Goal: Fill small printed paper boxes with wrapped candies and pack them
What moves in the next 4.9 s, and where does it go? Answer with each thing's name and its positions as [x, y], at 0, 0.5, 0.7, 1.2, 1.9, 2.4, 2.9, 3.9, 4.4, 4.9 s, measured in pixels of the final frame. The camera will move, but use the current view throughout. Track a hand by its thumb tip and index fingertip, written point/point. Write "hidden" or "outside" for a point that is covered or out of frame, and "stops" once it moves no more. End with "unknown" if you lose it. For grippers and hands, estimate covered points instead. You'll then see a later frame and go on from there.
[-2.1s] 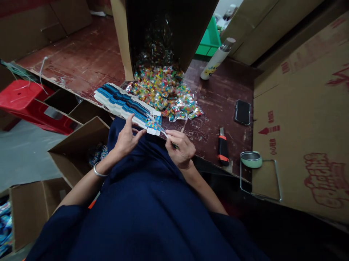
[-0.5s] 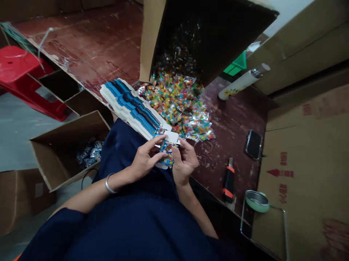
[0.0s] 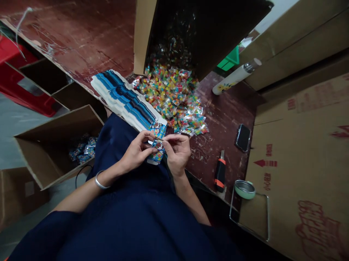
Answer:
small blue printed paper box: [156, 151] [157, 152] [156, 151] [155, 159] [164, 154] [164, 149] [163, 148] [160, 153] [161, 154] hidden
clear packet of colorful candies: hidden hidden hidden [194, 129] [177, 141] [171, 143] hidden hidden hidden hidden
left hand: [159, 150]/[154, 139] [158, 154]/[161, 138] [159, 154]/[162, 137] [156, 156]/[154, 147] [161, 157]/[159, 151] [162, 155]/[156, 149] [163, 154]/[161, 136] [162, 153]/[157, 140] [160, 155]/[164, 142] unknown
right hand: [164, 141]/[168, 140] [164, 140]/[167, 145] [164, 140]/[166, 146] [189, 131]/[191, 126] [185, 144]/[179, 142] [174, 143]/[174, 136] [172, 143]/[169, 137] [164, 145]/[165, 146] [167, 142]/[166, 149] [162, 145]/[165, 135]

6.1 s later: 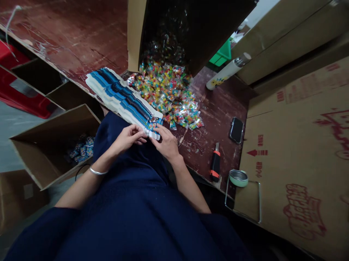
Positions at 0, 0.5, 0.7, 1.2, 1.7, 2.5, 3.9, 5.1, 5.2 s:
small blue printed paper box: [155, 128] [158, 128] [150, 130] [152, 146] [152, 139] [152, 142] [151, 137] [153, 146] [153, 146]
left hand: [147, 132]/[142, 133] [148, 132]/[144, 134] [144, 126]/[148, 130] [154, 141]/[160, 137] [149, 132]/[147, 133] [152, 143]/[158, 137] [150, 137]/[144, 120] [153, 144]/[155, 129] [152, 143]/[155, 130]
right hand: [152, 137]/[152, 131] [158, 134]/[155, 134] [150, 147]/[146, 147] [150, 145]/[153, 134] [153, 137]/[151, 136] [152, 137]/[150, 132] [154, 135]/[156, 126] [157, 132]/[161, 136] [157, 133]/[159, 137]

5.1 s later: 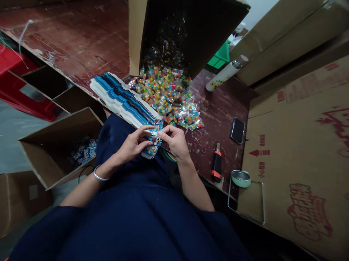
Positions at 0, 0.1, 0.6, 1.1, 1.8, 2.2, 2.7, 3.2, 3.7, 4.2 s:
small blue printed paper box: [152, 143] [152, 143] [149, 152] [152, 134] [155, 136] [154, 141] [152, 140] [152, 142] hidden hidden
small blue printed paper box: [158, 125] [158, 125] [158, 125] [158, 125] [158, 125] [158, 125] [158, 125] [158, 125] [158, 125] [153, 131]
left hand: [153, 144]/[155, 129] [153, 143]/[156, 130] [150, 149]/[150, 141] [149, 141]/[147, 135] [155, 143]/[151, 124] [156, 144]/[152, 135] [154, 141]/[147, 132] [153, 142]/[153, 132] [104, 119]/[102, 108] [148, 135]/[144, 136]
right hand: [157, 132]/[161, 136] [157, 133]/[159, 137] [169, 131]/[172, 127] [181, 125]/[180, 123] [162, 134]/[163, 125] [157, 137]/[158, 135] [154, 133]/[158, 132] [157, 132]/[157, 137] [155, 139]/[155, 130] [156, 138]/[154, 137]

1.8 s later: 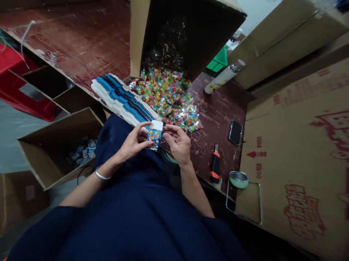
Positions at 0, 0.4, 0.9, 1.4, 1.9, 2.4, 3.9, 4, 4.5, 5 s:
small blue printed paper box: [159, 125] [159, 125] [159, 125] [159, 125] [159, 125] [155, 131] [153, 136] [151, 137] [150, 145] [148, 145]
left hand: [155, 143]/[152, 125] [156, 145]/[152, 135] [155, 141]/[147, 133] [153, 142]/[153, 132] [105, 119]/[103, 109] [149, 135]/[144, 136] [153, 137]/[148, 127] [153, 138]/[148, 122] [153, 141]/[149, 133] [151, 143]/[149, 130]
right hand: [162, 134]/[163, 126] [157, 137]/[158, 135] [154, 133]/[158, 133] [158, 132]/[157, 137] [154, 139]/[155, 131] [156, 138]/[154, 138] [155, 136]/[157, 133] [156, 135]/[160, 128] [157, 134]/[159, 134] [155, 132]/[158, 135]

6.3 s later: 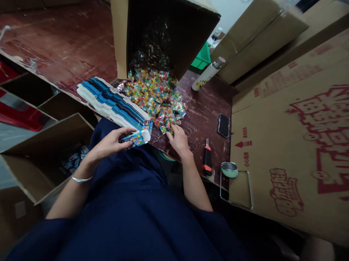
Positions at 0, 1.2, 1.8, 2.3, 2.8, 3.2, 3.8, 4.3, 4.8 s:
small blue printed paper box: [136, 138] [145, 137] [144, 139] [143, 142] [143, 142] hidden hidden hidden hidden
small blue printed paper box: hidden hidden hidden hidden hidden [147, 130] [141, 130] [139, 143] [141, 136]
clear packet of colorful candies: [165, 128] [157, 130] hidden hidden hidden hidden hidden hidden hidden
left hand: [134, 143]/[136, 134] [143, 143]/[143, 138] [145, 142]/[143, 131] [146, 143]/[140, 133] [143, 143]/[144, 133] [96, 128]/[101, 122] [132, 125]/[138, 131] [137, 147]/[145, 139] [142, 139]/[140, 138]
right hand: [169, 132]/[170, 125] [160, 127]/[158, 130] [147, 137]/[148, 129] [145, 135]/[148, 136] [146, 132]/[147, 138] [146, 142]/[147, 134] [145, 142]/[141, 143] [139, 145]/[141, 135] [143, 140]/[146, 135]

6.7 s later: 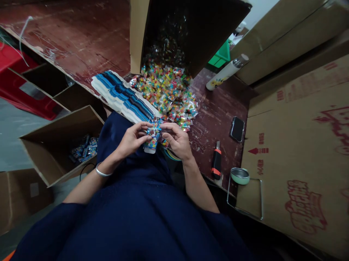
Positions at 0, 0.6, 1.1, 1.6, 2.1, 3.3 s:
small blue printed paper box: [153, 138] [154, 132] [158, 136] [155, 134] [154, 138] hidden
clear packet of colorful candies: hidden [173, 134] [165, 132] hidden hidden hidden
left hand: [152, 138]/[150, 128] [151, 137]/[146, 130] [156, 144]/[154, 136] [157, 140]/[152, 124] [157, 141]/[149, 127] [133, 123]/[131, 120]
right hand: [162, 134]/[161, 130] [178, 132]/[178, 130] [168, 126]/[169, 130] [158, 133]/[159, 126] [155, 129]/[158, 130] [156, 134]/[154, 133]

